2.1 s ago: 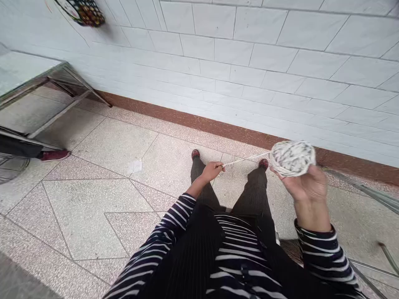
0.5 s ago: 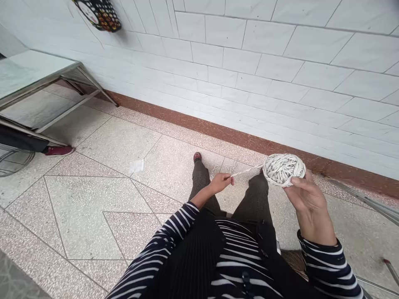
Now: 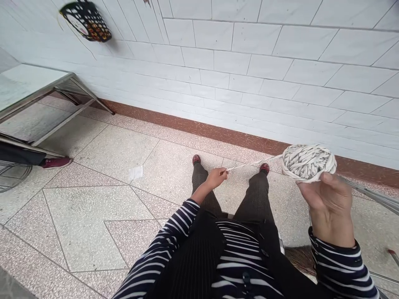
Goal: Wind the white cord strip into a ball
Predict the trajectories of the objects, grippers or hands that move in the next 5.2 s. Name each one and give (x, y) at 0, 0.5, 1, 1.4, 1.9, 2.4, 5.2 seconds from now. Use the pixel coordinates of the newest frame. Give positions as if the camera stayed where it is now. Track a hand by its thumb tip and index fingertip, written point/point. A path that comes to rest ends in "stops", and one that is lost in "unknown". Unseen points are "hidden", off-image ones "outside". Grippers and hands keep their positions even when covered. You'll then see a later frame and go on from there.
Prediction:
ball of white cord: (309, 163) (284, 150) (246, 186) (239, 187) (241, 186) (244, 182) (276, 183)
left hand: (225, 174)/(227, 178) (225, 190)/(228, 194) (234, 181)/(234, 187) (229, 197)/(231, 203) (229, 192)/(231, 196) (238, 187)/(236, 193) (234, 170)/(236, 166)
right hand: (317, 169)/(321, 147) (274, 157)/(290, 144) (250, 197)/(244, 174) (239, 193)/(239, 176) (243, 188)/(241, 176) (247, 183)/(245, 173) (278, 193)/(282, 177)

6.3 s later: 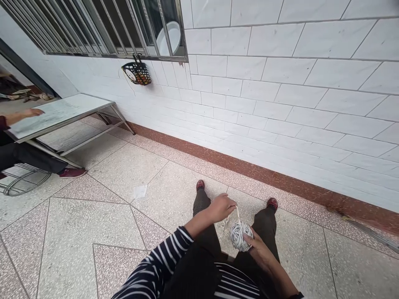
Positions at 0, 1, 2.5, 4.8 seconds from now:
ball of white cord: (241, 236) (252, 231) (300, 209) outside
left hand: (236, 209)/(233, 215) (233, 225)/(234, 230) (228, 224)/(234, 219) (253, 127)/(254, 132)
right hand: (244, 233)/(240, 225) (258, 235)/(254, 215) (296, 223)/(302, 203) outside

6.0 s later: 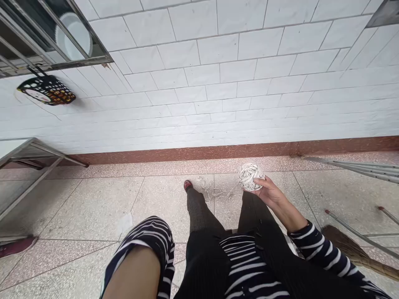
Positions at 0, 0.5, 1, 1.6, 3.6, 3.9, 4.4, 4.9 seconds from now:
ball of white cord: (251, 177) (245, 178) (244, 167) (239, 167) (266, 173) (231, 181) (237, 190) (239, 194)
right hand: (252, 179)/(251, 171) (247, 180)/(246, 171) (245, 170)/(243, 158) (243, 170)/(239, 158) (266, 179)/(257, 161) (232, 185)/(229, 170) (242, 195)/(231, 178) (247, 199)/(235, 183)

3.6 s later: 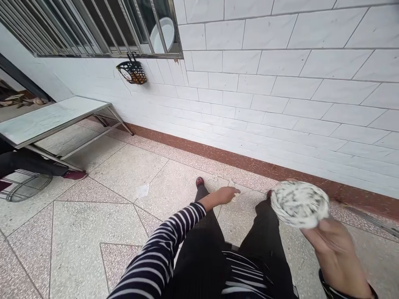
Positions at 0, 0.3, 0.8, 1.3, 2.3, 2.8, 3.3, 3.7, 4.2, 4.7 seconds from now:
ball of white cord: (299, 204) (252, 195) (256, 206) (256, 212) (252, 217) (248, 219) (248, 219) (259, 211) (257, 216) (257, 217)
left hand: (236, 196)/(241, 195) (248, 192)/(251, 188) (246, 199)/(250, 200) (247, 203)/(251, 206) (239, 204)/(243, 209) (243, 204)/(244, 208) unknown
right hand: (298, 210)/(291, 187) (254, 200)/(253, 183) (262, 214)/(253, 192) (266, 222)/(256, 199) (264, 225)/(251, 201) (261, 230)/(247, 204) (259, 223)/(247, 203) (269, 215)/(260, 199) (266, 220)/(257, 201) (267, 225)/(256, 200)

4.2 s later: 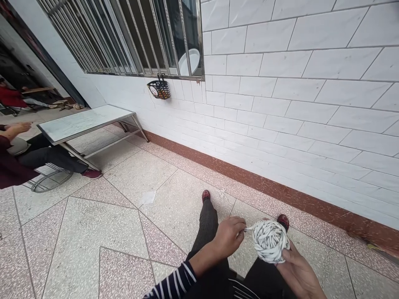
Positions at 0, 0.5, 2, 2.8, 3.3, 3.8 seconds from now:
ball of white cord: (271, 241) (270, 242) (264, 253) (288, 194) (257, 227) (254, 238)
left hand: (242, 233)/(249, 233) (250, 239)/(247, 249) (242, 223)/(248, 226) (249, 222)/(252, 229) (249, 211)/(253, 216) (250, 219)/(255, 222)
right hand: (282, 247)/(270, 224) (283, 254)/(269, 222) (280, 266)/(261, 231) (281, 196)/(291, 188) (257, 227)/(253, 216) (255, 239)/(250, 227)

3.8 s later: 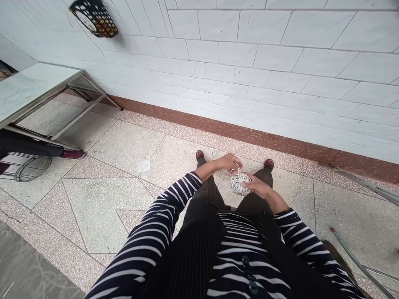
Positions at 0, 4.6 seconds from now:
left hand: (236, 169)/(241, 171) (237, 79)/(239, 84)

